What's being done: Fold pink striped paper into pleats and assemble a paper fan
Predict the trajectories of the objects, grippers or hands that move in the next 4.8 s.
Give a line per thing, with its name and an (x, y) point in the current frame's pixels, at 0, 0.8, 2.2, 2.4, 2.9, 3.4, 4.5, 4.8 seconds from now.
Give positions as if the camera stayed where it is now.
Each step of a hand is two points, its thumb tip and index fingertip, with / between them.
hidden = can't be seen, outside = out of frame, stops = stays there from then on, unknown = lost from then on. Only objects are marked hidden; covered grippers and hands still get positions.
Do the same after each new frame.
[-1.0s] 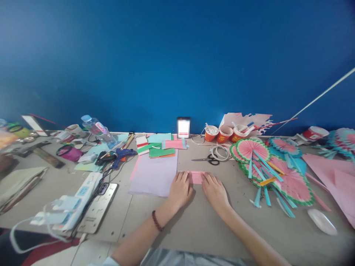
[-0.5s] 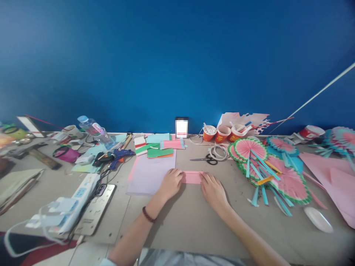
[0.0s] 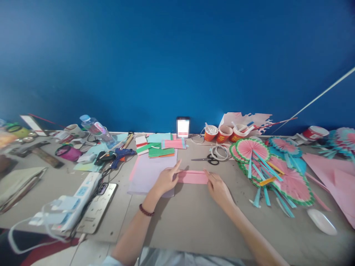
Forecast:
left hand: (177, 175)/(181, 160) (181, 173)/(185, 171) (182, 177)/(186, 178) (182, 174)/(186, 176) (182, 172)/(186, 175) (182, 172)/(186, 174) (183, 174)/(184, 175) (184, 174)/(184, 176)
right hand: (211, 181)/(202, 171) (207, 172)/(204, 171) (209, 178)/(205, 179) (209, 175)/(206, 177) stops

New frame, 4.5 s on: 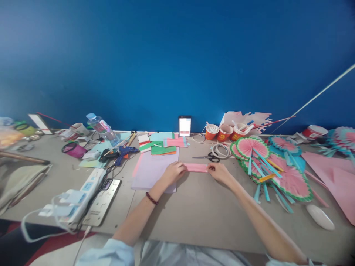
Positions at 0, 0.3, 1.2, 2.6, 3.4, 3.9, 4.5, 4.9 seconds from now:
left hand: (185, 170)/(186, 171) (186, 170)/(186, 172) (188, 184)/(191, 170) (191, 185)/(192, 171) (193, 185)/(194, 171) (184, 175)/(189, 171) (184, 171)/(185, 173) (185, 167)/(189, 166)
right hand: (210, 170)/(206, 171) (210, 170)/(206, 171) (210, 171)/(207, 172) (205, 184)/(201, 172) (201, 183)/(197, 172) (206, 180)/(198, 172) (204, 174)/(201, 173) (203, 170)/(202, 172)

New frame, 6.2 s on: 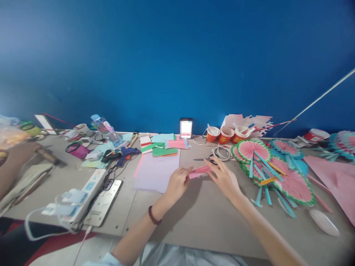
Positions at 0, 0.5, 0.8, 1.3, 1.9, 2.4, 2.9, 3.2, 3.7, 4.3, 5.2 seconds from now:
left hand: (187, 176)/(194, 169) (189, 175)/(194, 174) (188, 175)/(189, 175) (188, 179)/(189, 181) (186, 173)/(190, 173) (185, 173)/(189, 174) (185, 173)/(189, 175) (185, 173)/(189, 175) (186, 173)/(189, 176) (187, 175)/(188, 176) (184, 173)/(187, 172)
right hand: (210, 170)/(205, 162) (207, 171)/(208, 174) (209, 173)/(203, 171) (208, 176)/(204, 176) (207, 170)/(205, 172) stops

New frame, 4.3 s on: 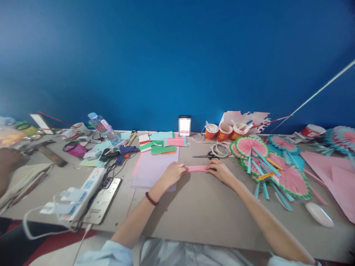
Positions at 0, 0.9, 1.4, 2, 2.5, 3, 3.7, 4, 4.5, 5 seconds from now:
left hand: (186, 171)/(187, 173) (183, 169)/(186, 168) (183, 168)/(186, 168) (183, 170)/(188, 171) (183, 171)/(189, 171) (190, 181)/(193, 172) (195, 184)/(194, 171) (195, 184)/(195, 171) (189, 177)/(190, 170) (187, 173)/(189, 173)
right hand: (206, 170)/(205, 170) (208, 167)/(205, 168) (209, 165)/(207, 166) (210, 168)/(207, 170) (210, 169)/(206, 170) (208, 177)/(202, 171) (202, 181)/(199, 170) (201, 181)/(197, 171) (206, 179)/(202, 171) (207, 170)/(205, 171)

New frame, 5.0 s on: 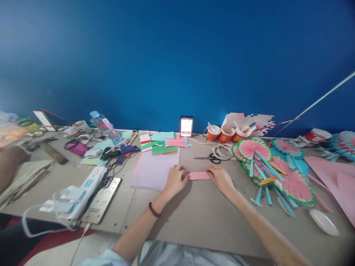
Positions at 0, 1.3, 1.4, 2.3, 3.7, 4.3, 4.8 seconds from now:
pink paper strip with blue ends: (199, 176) (195, 164) (195, 165) (196, 169) stops
left hand: (188, 175)/(190, 174) (192, 173)/(194, 170) (197, 174)/(198, 171) (185, 173)/(189, 175) (184, 171)/(187, 173) stops
right hand: (209, 172)/(206, 173) (208, 173)/(207, 177) (205, 176)/(204, 179) (211, 173)/(204, 166) (207, 170)/(204, 172) stops

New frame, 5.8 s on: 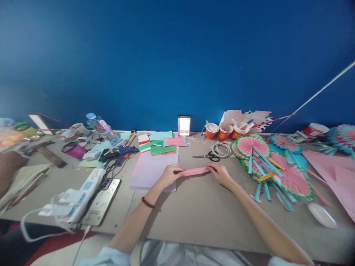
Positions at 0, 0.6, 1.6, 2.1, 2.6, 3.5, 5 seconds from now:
left hand: (186, 174)/(186, 173) (184, 168)/(185, 168) (184, 175)/(186, 176) (188, 185)/(188, 173) (192, 183)/(189, 172) (192, 184)/(191, 172) (184, 172)/(185, 172)
right hand: (208, 167)/(205, 169) (207, 165)/(204, 169) (207, 167)/(203, 169) (209, 176)/(202, 171) (203, 182)/(200, 171) (200, 182)/(195, 170) (205, 170)/(204, 170)

